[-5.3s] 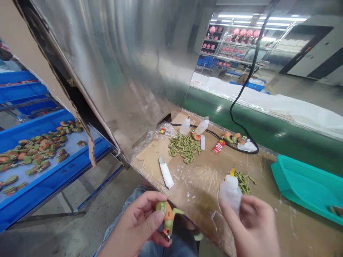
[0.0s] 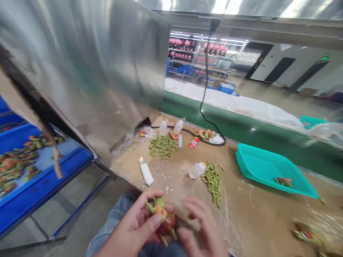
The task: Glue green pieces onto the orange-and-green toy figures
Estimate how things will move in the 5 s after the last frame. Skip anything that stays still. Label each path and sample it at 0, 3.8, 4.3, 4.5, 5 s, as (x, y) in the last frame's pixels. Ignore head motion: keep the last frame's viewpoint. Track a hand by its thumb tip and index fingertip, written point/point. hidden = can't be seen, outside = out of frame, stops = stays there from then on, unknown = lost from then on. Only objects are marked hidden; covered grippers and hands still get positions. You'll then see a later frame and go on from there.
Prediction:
orange-and-green toy figure: (164, 220) (132, 214) (131, 213) (131, 212) (126, 198)
left hand: (164, 211)/(164, 195) (135, 221)/(134, 203) (137, 218)/(134, 202) (137, 216)/(135, 201) (130, 192)/(129, 188)

